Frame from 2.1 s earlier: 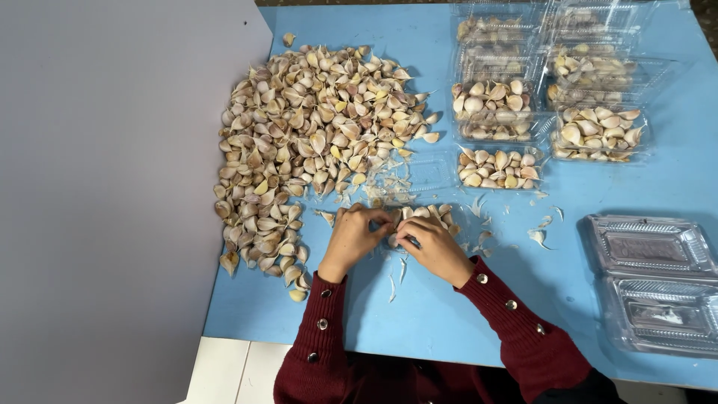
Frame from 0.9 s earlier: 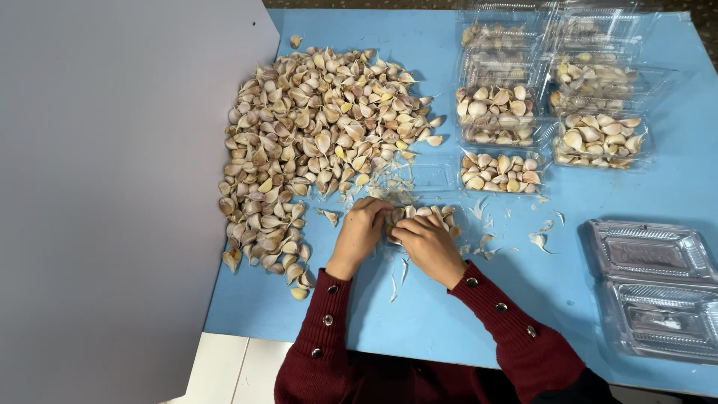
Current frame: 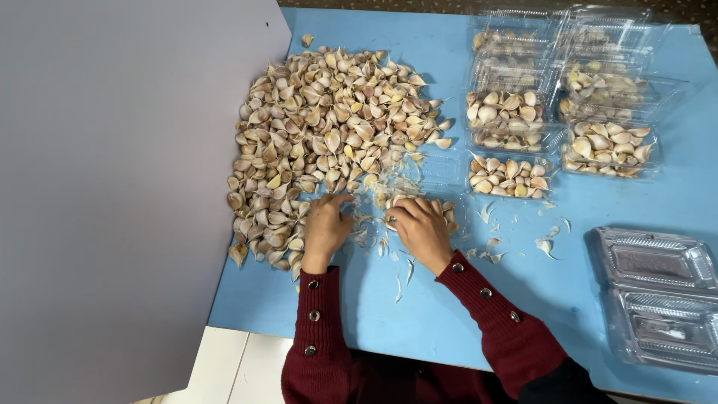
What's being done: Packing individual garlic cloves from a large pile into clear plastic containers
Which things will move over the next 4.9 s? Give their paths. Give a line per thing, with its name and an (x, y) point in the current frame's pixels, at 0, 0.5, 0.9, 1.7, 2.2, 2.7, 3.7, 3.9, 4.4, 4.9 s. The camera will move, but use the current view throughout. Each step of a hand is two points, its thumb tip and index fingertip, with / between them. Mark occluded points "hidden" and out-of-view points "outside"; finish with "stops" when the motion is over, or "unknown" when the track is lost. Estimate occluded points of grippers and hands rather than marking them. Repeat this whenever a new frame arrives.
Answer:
white garlic clove: hidden hidden hidden (372, 185) (443, 204) (453, 207) (402, 213) (399, 211) hidden hidden
brownish garlic clove: hidden hidden hidden (336, 188) (387, 200) (401, 204) hidden hidden hidden hidden
left hand: (342, 217)/(350, 202) (343, 214)/(347, 206) (334, 205)/(336, 197) (343, 187)/(344, 177) (397, 202)/(398, 191) (405, 205)/(406, 195) (393, 204)/(393, 202) (388, 208)/(389, 205) stops
right hand: (397, 215)/(390, 213) (364, 200)/(355, 189) (355, 194)/(348, 189) (374, 198)/(377, 185) (443, 212)/(451, 200) (454, 216)/(460, 207) (402, 219)/(404, 210) stops

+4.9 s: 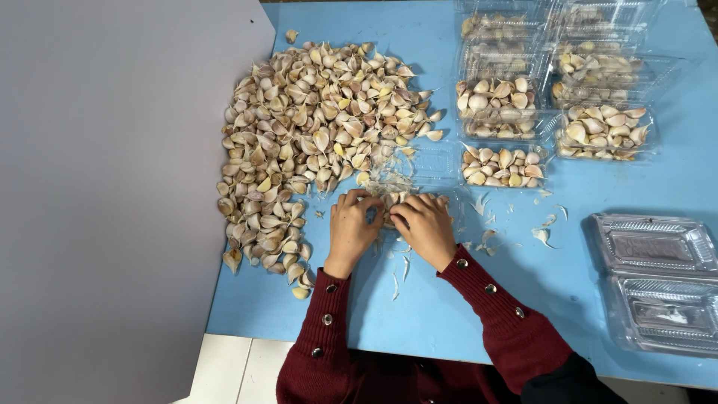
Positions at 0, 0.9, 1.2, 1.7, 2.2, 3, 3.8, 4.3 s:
pale garlic clove: hidden hidden hidden hidden (300, 199) (317, 191) (379, 198) (386, 199)
tan garlic clove: hidden hidden hidden hidden hidden hidden (425, 198) (408, 197)
left hand: (379, 211)/(380, 208) (301, 191)/(304, 182) (285, 190)/(288, 180) (301, 211)/(301, 199) (303, 201)/(301, 190) (320, 192)/(318, 179) (383, 203)/(381, 187) (388, 202)/(387, 191)
right hand: (395, 216)/(394, 212) (358, 234)/(354, 231) (321, 282)/(324, 274) (320, 274)/(325, 280) (330, 266)/(317, 260) (351, 250)/(341, 242) (419, 204)/(414, 186) (407, 204)/(404, 191)

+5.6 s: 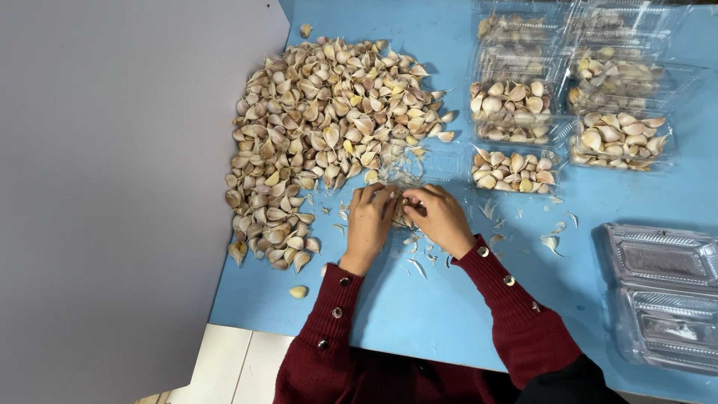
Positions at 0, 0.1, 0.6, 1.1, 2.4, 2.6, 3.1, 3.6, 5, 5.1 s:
left hand: (392, 200)/(394, 187) (393, 201)/(394, 186) (391, 202)/(391, 188) (394, 202)/(394, 190) (378, 192)/(380, 180) (351, 188)/(354, 171) (346, 190)/(346, 175) (345, 193)/(349, 187) (361, 187)/(362, 173) (370, 185)/(372, 173)
right hand: (406, 209)/(405, 196) (405, 207)/(404, 196) (407, 215)/(405, 207) (409, 211)/(404, 203) (414, 199)/(406, 195) (405, 186)/(396, 181) (370, 183)/(362, 174) (371, 192)/(361, 179) (377, 177)/(376, 167) (387, 177)/(385, 165)

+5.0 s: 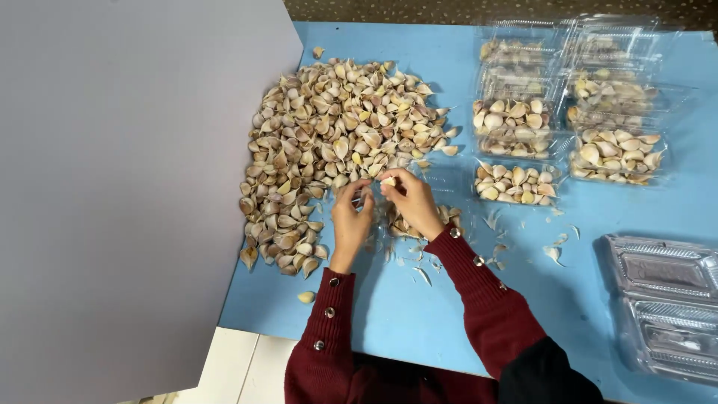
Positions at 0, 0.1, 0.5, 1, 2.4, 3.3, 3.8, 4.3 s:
cream garlic clove: (388, 182) (397, 181) (456, 193) (450, 206) (436, 204) (430, 206) stops
small garlic clove: (365, 192) (371, 194) (398, 206) (409, 212) hidden hidden hidden hidden
left hand: (367, 196)/(368, 182) (376, 193)/(378, 182) (404, 208)/(405, 199) (412, 210)/(415, 203) (421, 221)/(430, 211) (424, 221)/(427, 213) (419, 220)/(425, 212) (389, 204)/(395, 197)
right hand: (383, 186)/(382, 176) (392, 186)/(390, 175) (450, 201)/(447, 192) (450, 211)/(448, 198) (439, 216)/(436, 199) stops

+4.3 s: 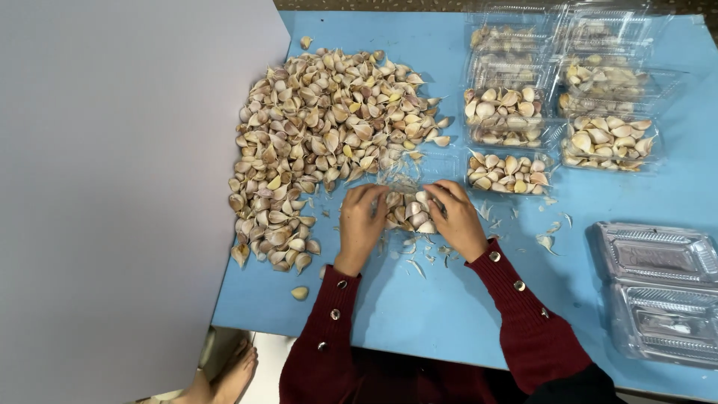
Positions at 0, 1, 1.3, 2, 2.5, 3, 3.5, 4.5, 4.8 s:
large white garlic clove: hidden hidden hidden (336, 177) (344, 175) (351, 175) (382, 164) (439, 202) (439, 201)
left hand: (381, 197)/(387, 189) (341, 198)/(331, 186) (338, 194)/(325, 176) (330, 183)/(330, 168) (332, 181)/(337, 166) (336, 180)/(335, 168) (367, 188)/(364, 176) (437, 231)/(442, 218) (437, 230)/(449, 225)
right hand: (431, 203)/(425, 188) (353, 196)/(341, 175) (348, 193)/(335, 175) (342, 180)/(336, 170) (342, 183)/(343, 163) (353, 187)/(353, 162) (380, 180)/(381, 152) (445, 209)/(442, 195) (451, 209)/(444, 195)

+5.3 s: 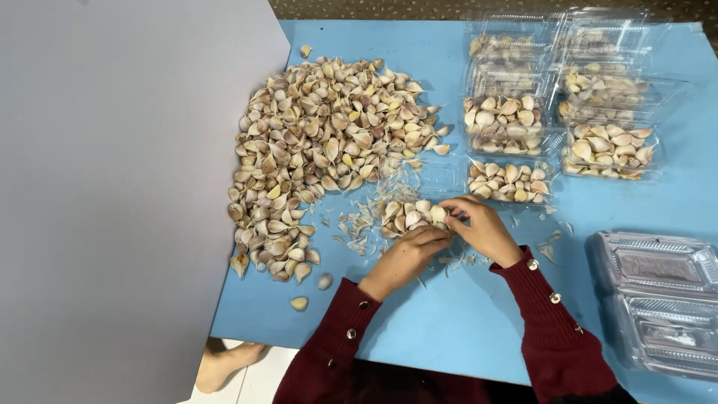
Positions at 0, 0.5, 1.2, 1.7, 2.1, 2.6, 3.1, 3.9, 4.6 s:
slender yellowish garlic clove: hidden hidden hidden hidden hidden hidden hidden (367, 175) (448, 200)
pinkish garlic clove: hidden hidden hidden hidden hidden hidden hidden (349, 196) (365, 197)
left hand: (437, 248)/(451, 244) (425, 248)/(450, 241) (433, 246)/(446, 238) (360, 205)/(364, 187) (361, 202)/(358, 179) (361, 201)/(359, 190) (361, 203)/(355, 195) (354, 198)/(347, 189) (369, 199)/(364, 191)
right hand: (447, 221)/(441, 208) (446, 221)/(440, 207) (446, 222)/(439, 207) (445, 221)/(439, 207) (420, 201)/(411, 190) (365, 188)/(355, 171) (363, 190)/(353, 184) (362, 183)/(363, 173) (445, 208)/(450, 195)

